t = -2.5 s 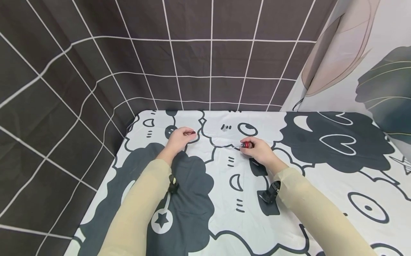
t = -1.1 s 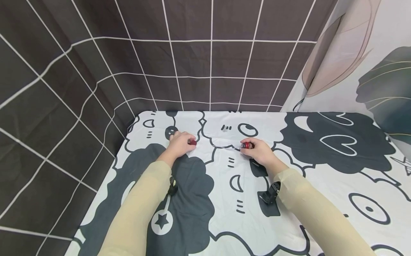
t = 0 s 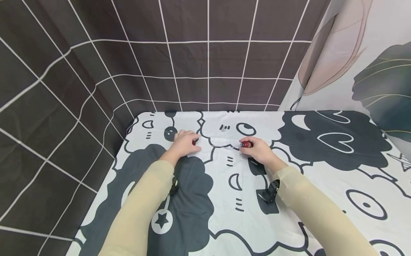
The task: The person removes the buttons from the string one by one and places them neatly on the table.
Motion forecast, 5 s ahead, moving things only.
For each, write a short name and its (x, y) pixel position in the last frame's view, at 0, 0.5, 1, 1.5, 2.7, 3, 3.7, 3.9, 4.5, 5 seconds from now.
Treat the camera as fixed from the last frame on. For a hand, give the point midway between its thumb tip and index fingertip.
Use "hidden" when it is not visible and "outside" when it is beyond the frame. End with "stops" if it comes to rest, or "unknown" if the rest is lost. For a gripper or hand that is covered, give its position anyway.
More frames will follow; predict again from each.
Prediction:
left hand: (203, 142) (211, 143) (215, 144) (220, 145) (227, 146) (229, 146) (233, 146) (234, 146) (237, 146) (239, 146)

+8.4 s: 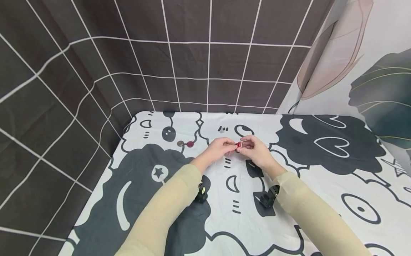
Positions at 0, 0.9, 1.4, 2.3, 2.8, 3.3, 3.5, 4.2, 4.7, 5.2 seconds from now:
black button: hidden hidden hidden (232, 148) (226, 147) (222, 147) (221, 146) (217, 145) (214, 144) (210, 143)
left hand: (240, 146) (239, 145) (240, 145) (235, 145) (230, 143) (226, 141) (225, 141) (221, 140) (218, 138) (213, 138)

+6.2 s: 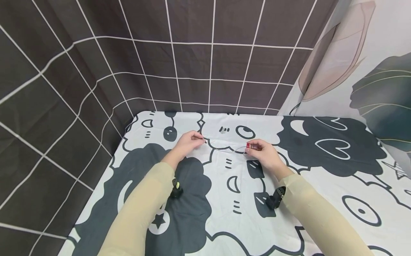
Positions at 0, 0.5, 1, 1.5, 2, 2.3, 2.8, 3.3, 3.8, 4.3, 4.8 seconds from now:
black button: (205, 142) (202, 141) (197, 139) (192, 142) (190, 146) (189, 149) stops
left hand: (206, 139) (203, 139) (202, 138) (198, 142) (195, 147) (194, 150) (193, 152) (193, 152) (193, 152) (193, 152) (195, 148)

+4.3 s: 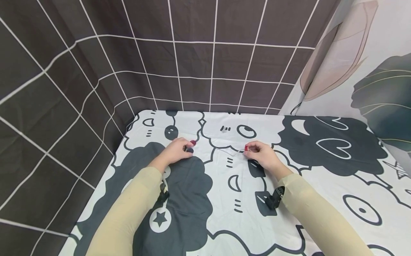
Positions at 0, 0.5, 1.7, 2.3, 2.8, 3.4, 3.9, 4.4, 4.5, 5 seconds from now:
left hand: (195, 151) (196, 147) (214, 140) (221, 143) (226, 144) (230, 146) (238, 146) (241, 146) (242, 147) (245, 149)

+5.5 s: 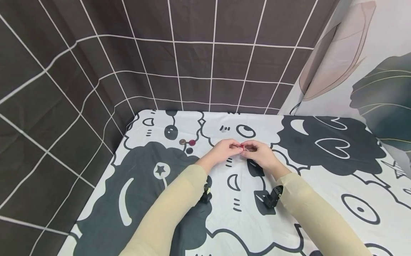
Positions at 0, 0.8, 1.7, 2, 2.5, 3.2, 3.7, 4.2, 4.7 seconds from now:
small bright red button: hidden hidden hidden hidden (236, 147) (229, 143) (222, 139) (215, 138) (208, 136)
left hand: (245, 148) (246, 149) (244, 149) (245, 149) (241, 148) (232, 144) (225, 141) (219, 138) (211, 137)

